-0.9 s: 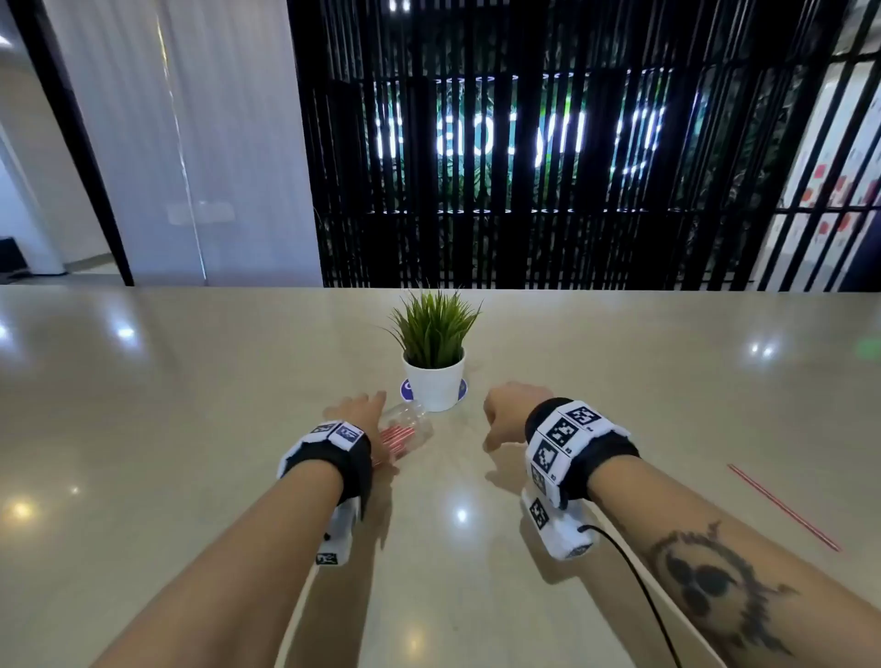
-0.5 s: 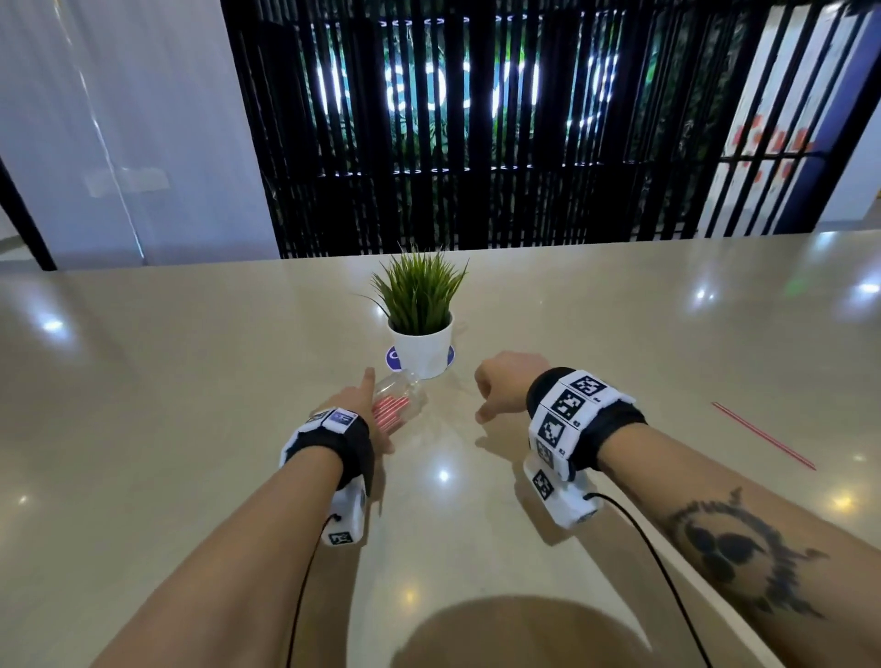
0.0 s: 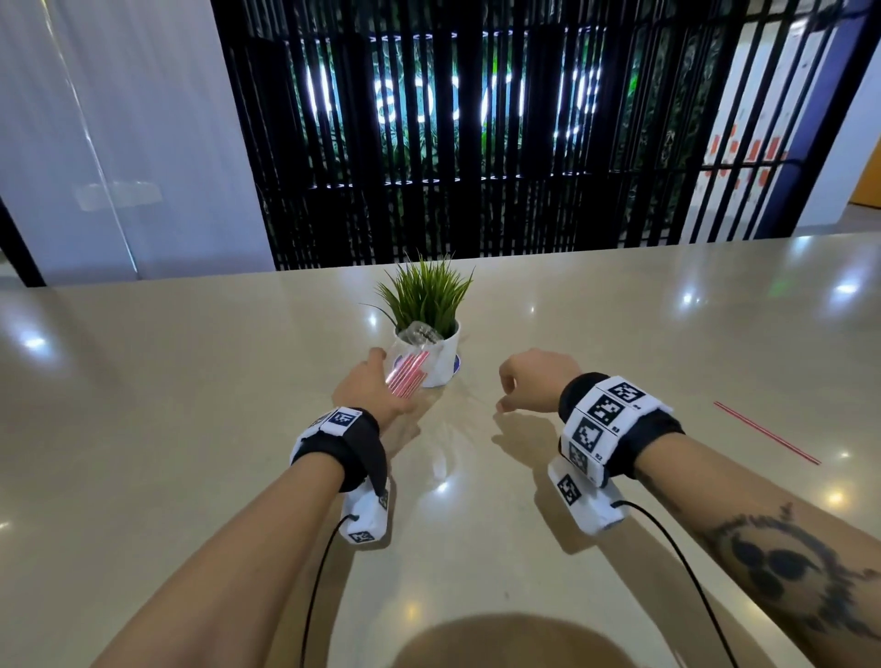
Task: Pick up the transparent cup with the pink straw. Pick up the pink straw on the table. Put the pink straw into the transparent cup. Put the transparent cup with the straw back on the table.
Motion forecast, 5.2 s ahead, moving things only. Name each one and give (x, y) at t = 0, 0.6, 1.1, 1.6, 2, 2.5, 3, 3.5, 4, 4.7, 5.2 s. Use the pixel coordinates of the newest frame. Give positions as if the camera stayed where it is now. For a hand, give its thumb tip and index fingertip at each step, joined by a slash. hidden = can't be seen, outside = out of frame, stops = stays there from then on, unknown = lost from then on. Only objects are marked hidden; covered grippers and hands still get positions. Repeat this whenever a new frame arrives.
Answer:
transparent cup with pink straws: (405, 375) (537, 340) (638, 332) (660, 345) (674, 356) (661, 357) (647, 354) (661, 339) (674, 325) (625, 343) (483, 345)
single pink straw: (767, 432) (767, 432) (767, 432) (761, 434) (747, 436) (741, 259) (664, 247) (642, 313) hidden hidden hidden
left hand: (425, 401)/(388, 358) (575, 349)/(510, 303) (686, 340)/(604, 298) (709, 354)/(624, 310) (726, 365)/(635, 319) (705, 367)/(624, 319) (687, 363)/(613, 316) (694, 350)/(627, 302) (704, 328)/(625, 288) (631, 369)/(582, 305) (505, 372)/(476, 324)
right hand: (494, 400)/(510, 391) (644, 328)/(639, 337) (787, 424)/(796, 420) (790, 431)/(807, 433) (771, 438)/(792, 439) (772, 272)/(776, 270) (711, 247)/(676, 261) (712, 248)/(696, 291) (695, 284)/(676, 249) (616, 335)/(596, 323) (481, 357)/(486, 319)

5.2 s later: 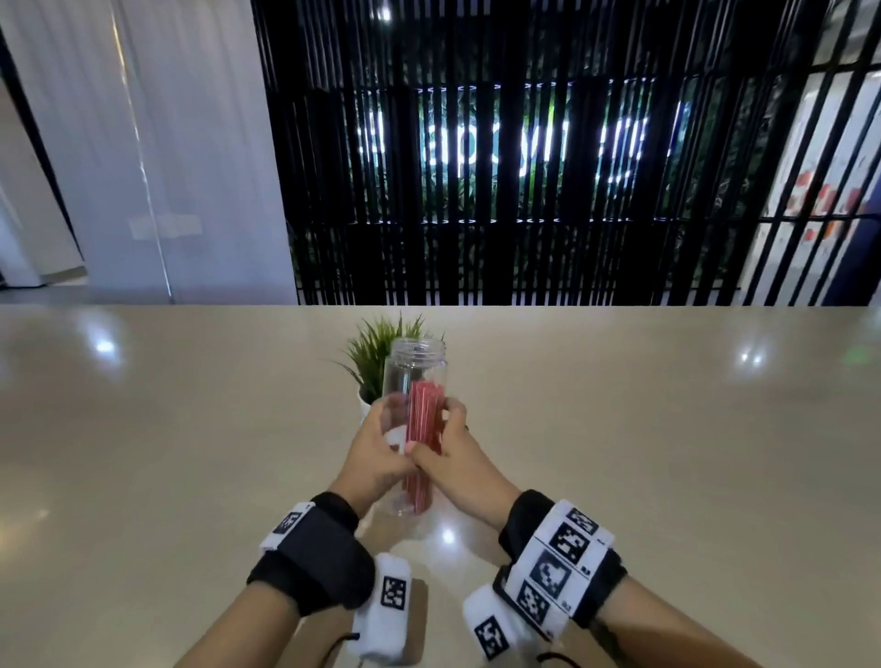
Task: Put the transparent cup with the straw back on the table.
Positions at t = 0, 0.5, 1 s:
transparent cup with pink straws: (414, 427) (300, 414) (306, 414)
left hand: (433, 463)/(418, 399) (312, 438)/(296, 399) (319, 441)/(310, 398)
right hand: (407, 442)/(426, 395) (280, 422)/(323, 387) (290, 423)/(314, 403)

